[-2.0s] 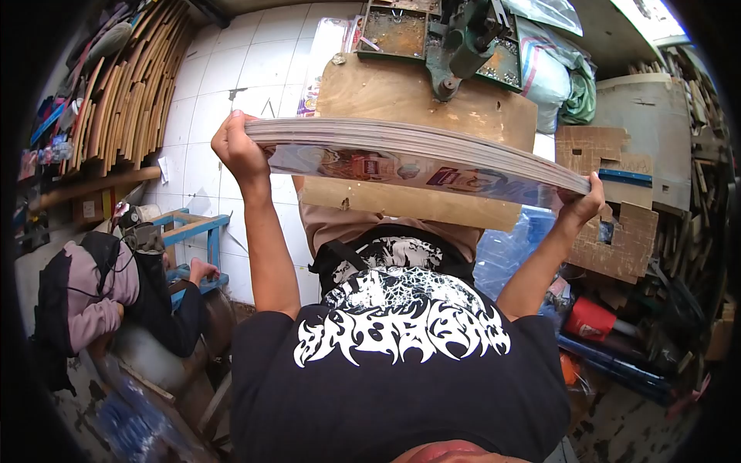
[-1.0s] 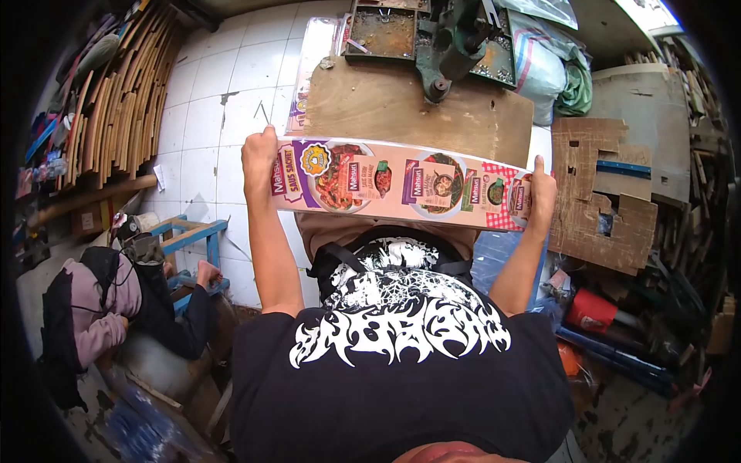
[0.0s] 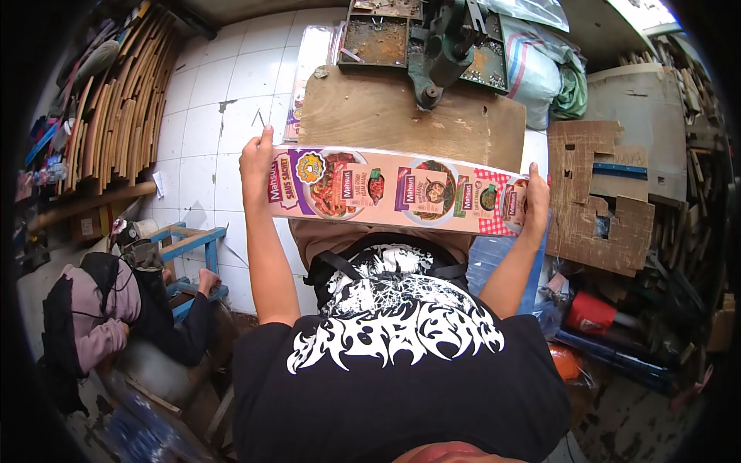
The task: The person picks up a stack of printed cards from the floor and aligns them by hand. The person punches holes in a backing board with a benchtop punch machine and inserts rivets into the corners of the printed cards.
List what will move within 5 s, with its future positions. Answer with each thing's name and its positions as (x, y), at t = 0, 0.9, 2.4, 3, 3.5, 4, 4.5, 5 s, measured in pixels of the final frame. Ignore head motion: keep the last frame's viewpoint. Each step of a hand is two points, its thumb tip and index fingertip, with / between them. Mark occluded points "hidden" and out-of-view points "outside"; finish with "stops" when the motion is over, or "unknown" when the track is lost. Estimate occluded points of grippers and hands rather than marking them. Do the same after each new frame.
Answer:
left hand: (265, 127)/(270, 147) (271, 127)/(269, 148) (270, 129)/(268, 147) (271, 129)/(268, 145) (270, 129)/(267, 147) (271, 129)/(267, 146) (269, 126)/(266, 145) (249, 170)/(243, 168)
right hand: (533, 163)/(521, 178) (516, 105)/(517, 104) (481, 65)/(473, 61) (487, 85)/(478, 66) (453, 107)/(444, 89) (448, 106)/(437, 91) (474, 113)/(466, 102) (548, 192)/(553, 187)

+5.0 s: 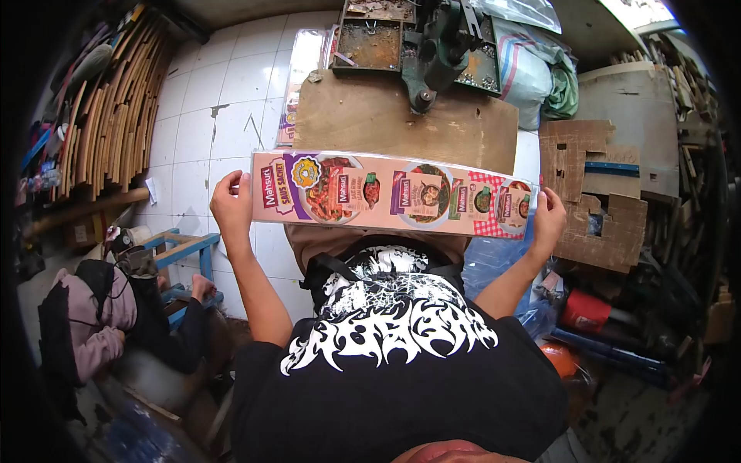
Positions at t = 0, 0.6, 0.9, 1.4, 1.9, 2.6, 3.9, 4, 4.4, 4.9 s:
printed card with grey back: (394, 191) (394, 191) (399, 192) (398, 188) (393, 200) (401, 267) (393, 317) (397, 318) (399, 303) (430, 233)
left hand: (244, 175)/(238, 173) (250, 186)/(245, 182) (247, 184)/(245, 184) (241, 182)/(243, 169) (170, 210)/(210, 155) (266, 257)/(260, 226) (295, 320)/(289, 278) (297, 322)/(295, 280) (306, 300)/(306, 258) (354, 171)/(358, 150)
right hand: (542, 192)/(546, 188) (534, 199)/(536, 200) (550, 198)/(546, 194) (558, 202)/(557, 197) (606, 265)/(604, 261) (539, 300)/(546, 280) (437, 302)/(434, 292) (436, 303)/(435, 293) (437, 295)/(432, 278) (474, 249)/(476, 231)

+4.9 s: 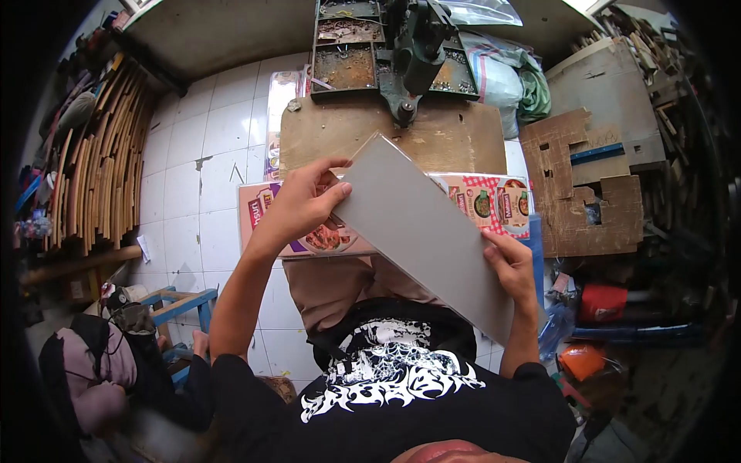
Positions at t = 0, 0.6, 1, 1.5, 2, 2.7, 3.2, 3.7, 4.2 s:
printed card with grey back: (438, 241) (456, 178) (447, 171) stops
left hand: (346, 184)/(347, 163) (377, 125)/(381, 122) stops
right hand: (485, 252)/(484, 232) (501, 196)/(500, 180) stops

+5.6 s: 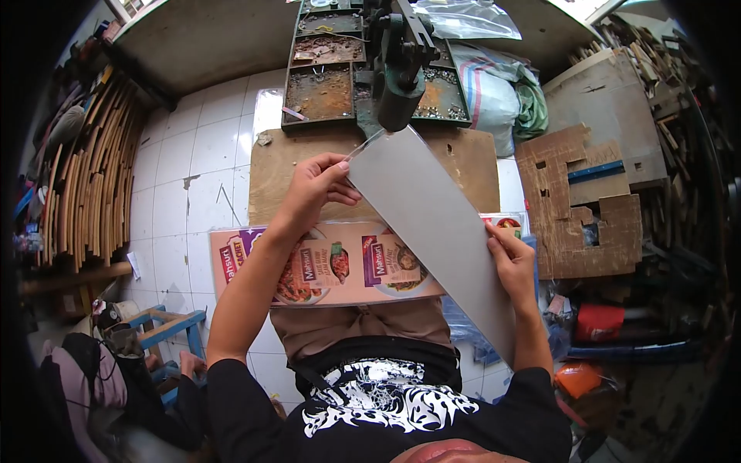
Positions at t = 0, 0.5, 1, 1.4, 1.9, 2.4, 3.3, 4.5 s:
printed card with grey back: (446, 237) (442, 230) (440, 229) (434, 242) (442, 244) (444, 241) (440, 247) (436, 254)
left hand: (346, 165)/(355, 164) (345, 164)/(355, 166) (344, 167)/(352, 168) (347, 185)/(359, 186) (347, 184)/(360, 183) (346, 184)/(360, 183) (346, 186)/(358, 186) (344, 188)/(356, 192)
right hand: (491, 240)/(490, 223) (490, 241)/(489, 225) (491, 242)/(491, 226) (500, 223)/(498, 213) (459, 107)/(458, 105) (467, 113)/(453, 110) (427, 120)/(411, 115) (406, 129)/(406, 127)

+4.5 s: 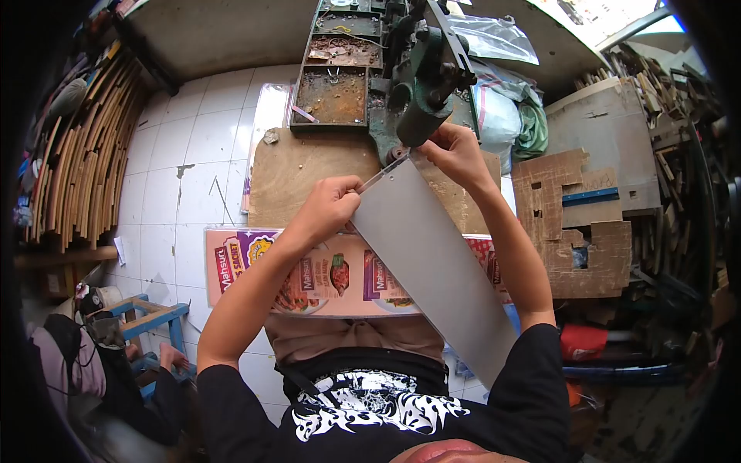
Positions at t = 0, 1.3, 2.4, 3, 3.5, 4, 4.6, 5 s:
printed card with grey back: (440, 273) (442, 262) (451, 234) (447, 230) (448, 228) (450, 234) (458, 242) (459, 240)
left hand: (353, 198)/(364, 203) (356, 202)/(372, 200) (384, 165)/(391, 170) (382, 163)/(389, 171) (383, 163)/(389, 170) (381, 161)/(389, 174) (382, 163)/(386, 174) (381, 163)/(382, 175)
right hand: (420, 144)/(420, 141) (460, 244)/(467, 206) (466, 198)/(466, 167) stops

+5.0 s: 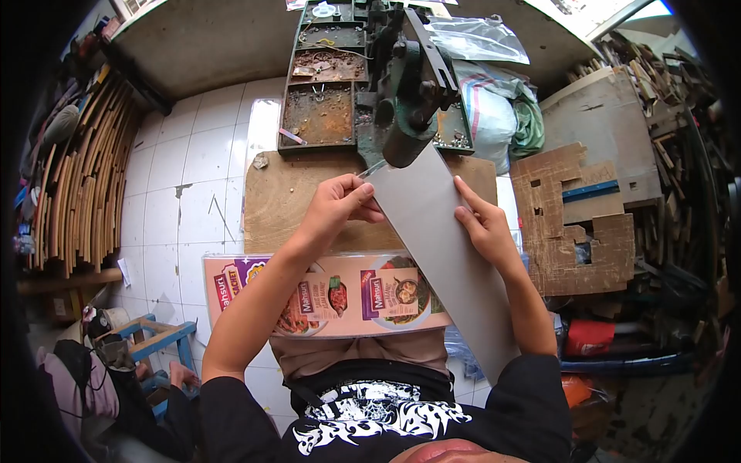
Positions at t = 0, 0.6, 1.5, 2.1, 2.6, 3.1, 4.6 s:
printed card with grey back: (454, 257) (452, 257) (500, 279) (527, 325) (497, 332) (404, 347) (373, 227)
left hand: (370, 185)/(372, 196) (370, 185)/(373, 195) (350, 171)/(371, 198) (379, 196)/(381, 212) (406, 264)/(420, 240) (281, 349)/(289, 338) (211, 293)/(205, 276)
right hand: (458, 210)/(459, 178) (457, 210)/(458, 177) (513, 251)/(489, 232) (538, 300)/(489, 342) (506, 309)/(460, 374) (441, 305)/(404, 299) (520, 273)/(515, 262)

